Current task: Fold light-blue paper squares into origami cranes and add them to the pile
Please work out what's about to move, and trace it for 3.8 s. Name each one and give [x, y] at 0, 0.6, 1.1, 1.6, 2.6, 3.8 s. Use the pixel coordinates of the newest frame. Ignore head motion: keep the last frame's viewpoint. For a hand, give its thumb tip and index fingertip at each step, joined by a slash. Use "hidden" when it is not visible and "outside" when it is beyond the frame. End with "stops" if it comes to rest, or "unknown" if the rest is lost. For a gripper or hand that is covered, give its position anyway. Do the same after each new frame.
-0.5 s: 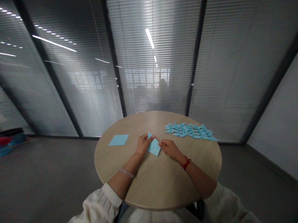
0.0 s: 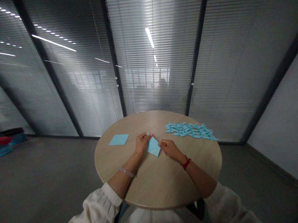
partly folded light-blue origami paper: [154, 146] [154, 146] [155, 143] [158, 137] [156, 136] [162, 144]
left hand: [154, 135]/[152, 136] [150, 132]/[151, 135] [151, 131]/[151, 131] [160, 145]/[154, 127] [154, 136]/[150, 130] [159, 143]/[155, 132]
right hand: [158, 144]/[162, 150] [159, 145]/[162, 150] [161, 141]/[163, 147] [164, 137]/[164, 142] [162, 142]/[161, 132] [164, 136]/[165, 140]

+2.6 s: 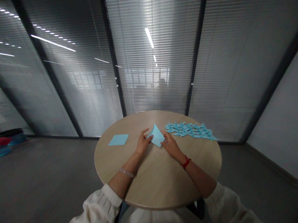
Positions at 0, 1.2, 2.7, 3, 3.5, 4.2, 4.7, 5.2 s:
partly folded light-blue origami paper: [156, 136] [162, 144] [154, 135] [155, 134] [156, 134] [157, 135] stops
left hand: [154, 136]/[150, 130] [159, 143]/[155, 132] [155, 138]/[154, 137] [154, 137]/[154, 135] [155, 136]/[155, 137] [155, 135]/[156, 137] [159, 140]/[159, 138] [160, 141]/[158, 136]
right hand: [162, 142]/[161, 132] [164, 136]/[165, 140] [157, 148]/[155, 146] [157, 146]/[156, 147] [161, 141]/[161, 142] [161, 141]/[162, 141] [161, 140]/[164, 139] [160, 142]/[162, 135]

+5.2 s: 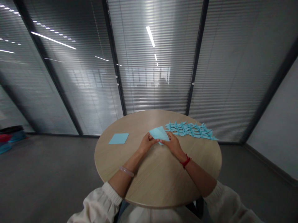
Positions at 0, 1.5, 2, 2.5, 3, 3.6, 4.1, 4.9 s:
left hand: [160, 140]/[158, 135] [154, 133]/[155, 136] [152, 132]/[154, 135] [151, 132]/[151, 136] [153, 133]/[154, 136] [158, 137]/[158, 139] [160, 139]/[158, 143] [162, 141]/[160, 145]
right hand: [160, 141]/[162, 134] [160, 142]/[161, 142] [160, 141]/[161, 142] [160, 142]/[160, 142] [160, 141]/[160, 141] stops

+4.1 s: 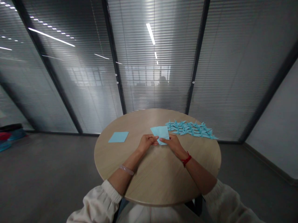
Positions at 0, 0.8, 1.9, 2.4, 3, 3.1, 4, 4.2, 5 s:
partly folded light-blue origami paper: [161, 133] [161, 133] [160, 136] [158, 139] [160, 137] [161, 138] [157, 142] stops
left hand: [160, 137]/[158, 141] [162, 140]/[160, 144] [154, 131]/[154, 137] [150, 129]/[150, 136] [157, 134]/[158, 137] [157, 134]/[158, 138] [156, 133]/[157, 136] [154, 132]/[156, 133] [156, 134]/[156, 133]
right hand: [160, 139]/[160, 140] [162, 137]/[161, 138] [159, 141]/[159, 141] [158, 144]/[158, 144] [163, 136]/[162, 133] [164, 134]/[163, 133] [163, 138]/[157, 135] [161, 140]/[155, 137] [160, 138]/[160, 135]

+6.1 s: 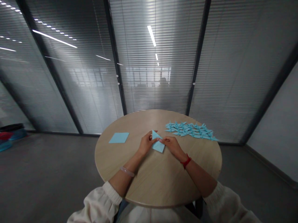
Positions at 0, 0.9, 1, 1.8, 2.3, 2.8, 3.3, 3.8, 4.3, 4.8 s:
left hand: [160, 139]/[157, 132] [159, 139]/[156, 131] [159, 139]/[156, 131] [159, 139]/[156, 131] [161, 140]/[159, 135] [159, 136]/[158, 135] [156, 134]/[157, 135] [155, 132]/[155, 137] [159, 137]/[156, 141] [159, 138]/[157, 140]
right hand: [160, 140]/[161, 144] [160, 141]/[161, 145] [160, 141]/[161, 145] [160, 141]/[161, 145] [157, 147]/[159, 149] stops

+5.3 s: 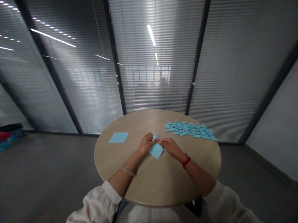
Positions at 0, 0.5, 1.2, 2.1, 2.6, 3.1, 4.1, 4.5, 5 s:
partly folded light-blue origami paper: [156, 148] [157, 147] [156, 144] [154, 144] [154, 144] [155, 142] [157, 137] [158, 135] [159, 133]
left hand: [160, 139]/[156, 141] [158, 137]/[155, 140] [156, 135]/[154, 138] [155, 134]/[155, 136] [152, 131]/[153, 134] [152, 131]/[154, 135] [160, 138]/[157, 143] [159, 138]/[158, 140] [156, 137]/[156, 128]
right hand: [159, 142]/[159, 146] [159, 142]/[160, 146] [160, 140]/[160, 143] [160, 141]/[159, 144] [159, 141]/[159, 144] [161, 140]/[160, 143] [163, 137]/[162, 140] [164, 135]/[163, 138] [165, 135]/[164, 139]

